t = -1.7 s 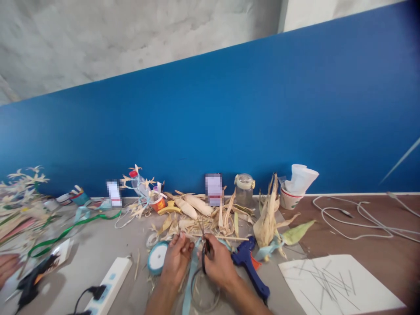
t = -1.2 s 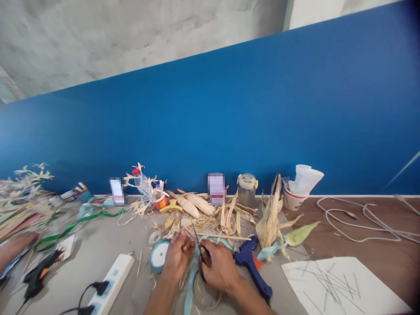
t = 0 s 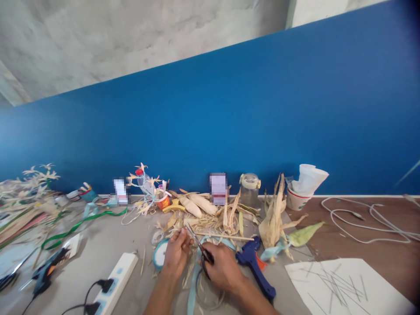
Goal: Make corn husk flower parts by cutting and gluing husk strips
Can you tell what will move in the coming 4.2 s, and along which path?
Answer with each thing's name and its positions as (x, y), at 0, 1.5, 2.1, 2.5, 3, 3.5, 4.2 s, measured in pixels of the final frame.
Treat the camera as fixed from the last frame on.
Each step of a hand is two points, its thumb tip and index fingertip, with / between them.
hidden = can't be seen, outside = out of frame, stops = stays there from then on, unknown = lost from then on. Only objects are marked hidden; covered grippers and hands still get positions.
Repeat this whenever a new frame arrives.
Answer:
black-handled scissors: (202, 249) (204, 250) (205, 252) (208, 251) (207, 252) (208, 254) (215, 260)
right hand: (205, 260)/(202, 259) (206, 262)/(205, 262) (206, 262)/(205, 264) (205, 259)/(203, 256) (205, 266)/(205, 264) (206, 267)/(206, 264) (217, 274)/(216, 273)

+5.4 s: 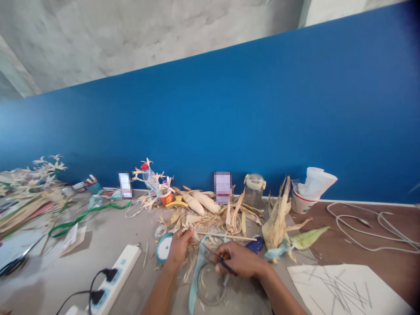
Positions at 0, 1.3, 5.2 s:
black-handled scissors: (219, 258) (216, 249) (222, 233)
small corn husk flower piece: (193, 231) (191, 228) (197, 240)
left hand: (195, 226)/(191, 235) (191, 225)/(189, 235) (205, 238)/(202, 251)
right hand: (220, 271)/(220, 273) (215, 263)/(219, 262) (215, 235)/(215, 225)

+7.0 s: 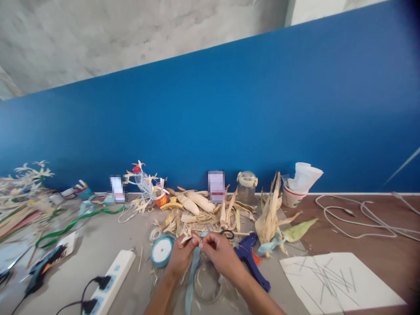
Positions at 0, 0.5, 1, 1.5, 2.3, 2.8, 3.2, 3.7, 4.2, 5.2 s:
small corn husk flower piece: (191, 238) (192, 237) (191, 236) (195, 236) (197, 238) (202, 243) (204, 244) (204, 246) (200, 240) (184, 229)
left hand: (197, 238)/(199, 243) (198, 237)/(199, 243) (195, 237)/(198, 239) (195, 233)/(194, 238) (196, 236)/(198, 243) (200, 241)/(200, 247) (200, 244)/(202, 243) (201, 244)/(203, 249) (198, 239)/(198, 243) (188, 227)/(189, 229)
right hand: (201, 243)/(204, 249) (204, 242)/(206, 246) (209, 244)/(211, 248) (200, 243)/(201, 236) (213, 227)/(214, 232) (210, 237)/(209, 241) (210, 237)/(209, 241) (209, 241)/(208, 244) (213, 231)/(213, 234) (244, 254)/(244, 244)

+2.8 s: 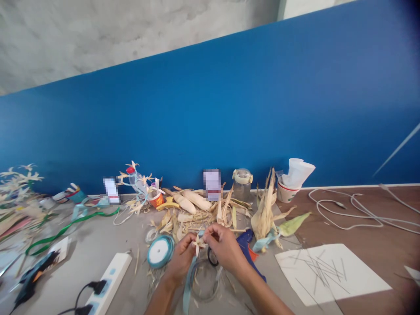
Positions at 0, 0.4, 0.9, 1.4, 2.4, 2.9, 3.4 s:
blue hot glue gun: (247, 249) (247, 249) (247, 249) (247, 249) (240, 256) (243, 256) (253, 262)
small corn husk flower piece: (199, 242) (200, 243) (200, 245) (196, 240) (180, 229) stops
left hand: (196, 241)/(197, 247) (197, 244)/(199, 242) (197, 243)/(200, 248) (194, 239)/(194, 243) (184, 227)/(185, 229) unknown
right hand: (206, 236)/(205, 240) (207, 236)/(205, 240) (205, 240)/(205, 243) (209, 229)/(210, 232) (241, 251)/(240, 241) (251, 265)/(248, 249) (258, 263)/(253, 255)

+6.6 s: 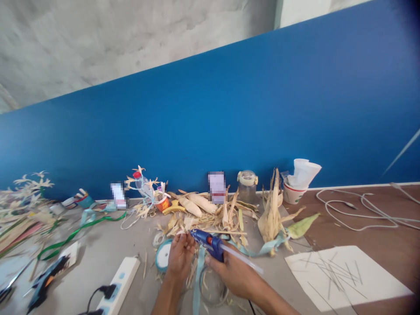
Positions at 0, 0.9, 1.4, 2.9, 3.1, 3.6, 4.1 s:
blue hot glue gun: (212, 245) (218, 247) (242, 272) (247, 276) stops
small corn husk flower piece: (186, 235) (187, 235) (187, 235) (193, 234) (194, 235) (198, 238) (200, 236)
left hand: (187, 232)/(183, 240) (187, 232)/(184, 241) (188, 233)/(186, 244) (193, 237)/(190, 238) (197, 238)/(194, 235) (197, 237)/(197, 242) (202, 238)/(200, 242)
right hand: (209, 256)/(203, 247) (216, 260)/(215, 258) (257, 283)/(247, 275) (197, 236)/(196, 238) (198, 237)/(199, 240) (201, 240)/(199, 241) (202, 237)/(202, 242)

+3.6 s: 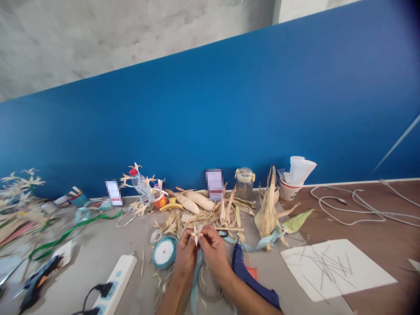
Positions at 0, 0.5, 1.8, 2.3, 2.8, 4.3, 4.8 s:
small corn husk flower piece: (196, 234) (198, 232) (205, 230) (200, 232) stops
left hand: (195, 234)/(194, 239) (200, 235)/(198, 238) (204, 236)/(206, 236) (200, 234)/(202, 234) (196, 232)/(196, 233) (202, 234)/(202, 239) (201, 233)/(201, 235)
right hand: (199, 236)/(196, 238) (200, 234)/(200, 238) (206, 232)/(204, 236) (202, 233)/(202, 237) (204, 230)/(204, 228) (203, 230)/(203, 231) (202, 234)/(203, 233)

